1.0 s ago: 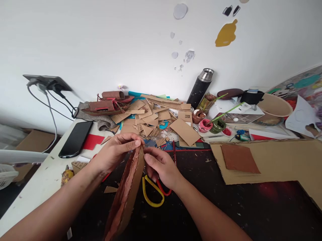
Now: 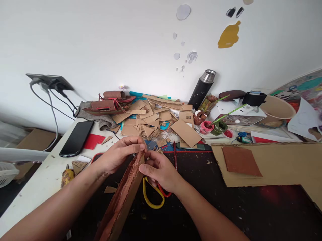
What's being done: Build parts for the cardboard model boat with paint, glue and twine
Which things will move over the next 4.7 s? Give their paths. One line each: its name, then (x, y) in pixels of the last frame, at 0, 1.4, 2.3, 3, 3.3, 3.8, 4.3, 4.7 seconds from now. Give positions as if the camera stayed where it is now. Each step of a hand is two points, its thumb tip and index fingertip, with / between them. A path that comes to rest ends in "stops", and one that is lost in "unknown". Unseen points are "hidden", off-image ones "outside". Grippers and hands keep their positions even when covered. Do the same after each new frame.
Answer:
cardboard boat hull with brown interior: (122, 196) (144, 185) (146, 172) (155, 158) (161, 152) (162, 154) (161, 149) (165, 155)
left hand: (147, 146)/(143, 152) (135, 130)/(126, 145) (137, 148)/(134, 150) (135, 135)/(126, 153) (143, 139)/(134, 153) (141, 141)/(142, 140) (144, 157)/(149, 139) (156, 169)/(156, 143)
right hand: (138, 166)/(139, 163) (144, 157)/(145, 156) (163, 140)/(162, 145) (177, 133)/(174, 142) (184, 129)/(180, 138) (184, 130)/(181, 140) (183, 131)/(180, 137) (179, 133)/(174, 134)

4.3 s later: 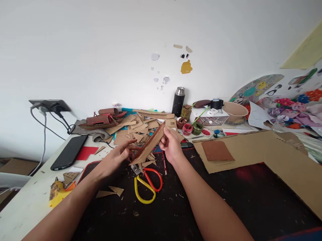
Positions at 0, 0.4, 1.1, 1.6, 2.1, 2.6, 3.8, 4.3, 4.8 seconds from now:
cardboard boat hull with brown interior: (148, 145) (152, 151) (150, 152) (138, 130) (144, 133) (148, 141) (140, 140) (132, 137) (133, 136)
left hand: (133, 148)/(139, 141) (145, 162)/(145, 144) (147, 163)/(147, 145) (133, 142)/(134, 137) (134, 145)/(137, 139) (142, 154)/(142, 135) (129, 141)/(132, 142) (121, 138)/(129, 135) (123, 139)/(131, 137)
right hand: (163, 126)/(164, 135) (160, 128)/(159, 133) (164, 126)/(161, 133) (163, 126)/(160, 133) (159, 127)/(156, 134) (163, 125)/(161, 138) (154, 131)/(159, 143) (142, 141)/(143, 143) (143, 139)/(143, 144)

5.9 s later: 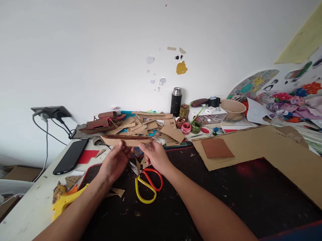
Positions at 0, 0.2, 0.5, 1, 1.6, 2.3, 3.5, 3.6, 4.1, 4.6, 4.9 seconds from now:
cardboard boat hull with brown interior: (127, 141) (127, 142) (120, 140) (119, 139) (120, 140) (120, 140) (122, 139) (123, 139) (122, 140) (123, 141) (124, 142)
left hand: (125, 141)/(123, 143) (126, 140)/(125, 140) (118, 139)/(119, 140) (118, 138)/(117, 140) (120, 137)/(118, 140) (120, 138)/(119, 140) (115, 138)/(123, 135) (115, 138)/(123, 136) (118, 137)/(118, 138) (122, 140)/(121, 138) (124, 141)/(123, 138)
right hand: (137, 143)/(142, 148) (137, 143)/(141, 149) (138, 144)/(139, 147) (145, 145)/(147, 148) (145, 146)/(148, 151) (137, 148)/(140, 153) (136, 147)/(137, 150) (137, 145)/(137, 148) (143, 137)/(143, 142) (148, 135)/(150, 144) (149, 134)/(153, 146)

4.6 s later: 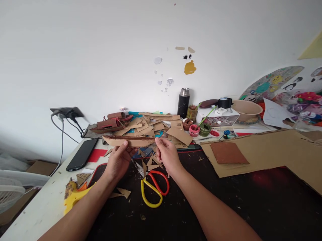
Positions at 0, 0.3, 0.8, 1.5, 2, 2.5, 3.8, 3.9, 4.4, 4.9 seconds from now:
right hand: (154, 136)/(156, 146) (156, 135)/(160, 147) (157, 134)/(160, 147) (150, 140)/(154, 149) (149, 140)/(153, 149) (148, 141)/(153, 149) (146, 144)/(150, 149) (146, 143)/(151, 149) (150, 139)/(154, 155) (160, 131)/(156, 135)

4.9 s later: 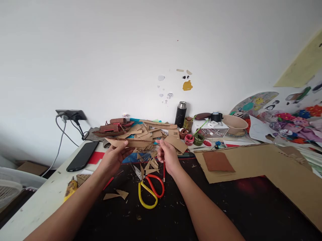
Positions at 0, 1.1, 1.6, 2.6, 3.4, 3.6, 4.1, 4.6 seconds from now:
cardboard boat hull with brown interior: (129, 143) (133, 151) stops
brown model boat with red-trimmed cabin: (109, 130) (109, 130) (109, 130) (110, 130) (113, 126) (116, 127) (123, 130) (123, 132)
left hand: (130, 141)/(127, 138) (123, 151)/(116, 142) (134, 157)/(133, 144) (108, 129)/(100, 121) (111, 133)/(109, 124) unknown
right hand: (159, 138)/(155, 142) (160, 138)/(155, 142) (159, 139)/(155, 143) (152, 144)/(149, 149) (148, 149)/(145, 153) (147, 151)/(145, 154) (144, 154)/(142, 156) (141, 156)/(141, 156)

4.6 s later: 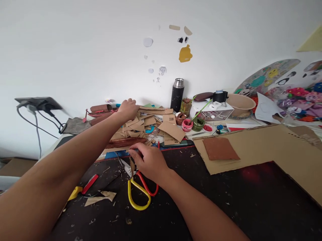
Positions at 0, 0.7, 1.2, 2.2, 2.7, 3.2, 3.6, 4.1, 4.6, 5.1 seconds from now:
length of beige twine: hidden hidden hidden (116, 67) (122, 93) (133, 140) (133, 142) (87, 123) (108, 171) (116, 190)
left hand: (137, 114)/(138, 110) (137, 107)/(137, 106) (138, 110)/(136, 108) outside unknown
right hand: (129, 151)/(129, 150) (126, 156)/(127, 156) (121, 162)/(126, 160) (127, 154)/(127, 156) (146, 132)/(143, 136) (163, 122)/(151, 128) (152, 128)/(135, 139) (146, 133)/(145, 147) (159, 138)/(158, 150) (156, 138)/(152, 150)

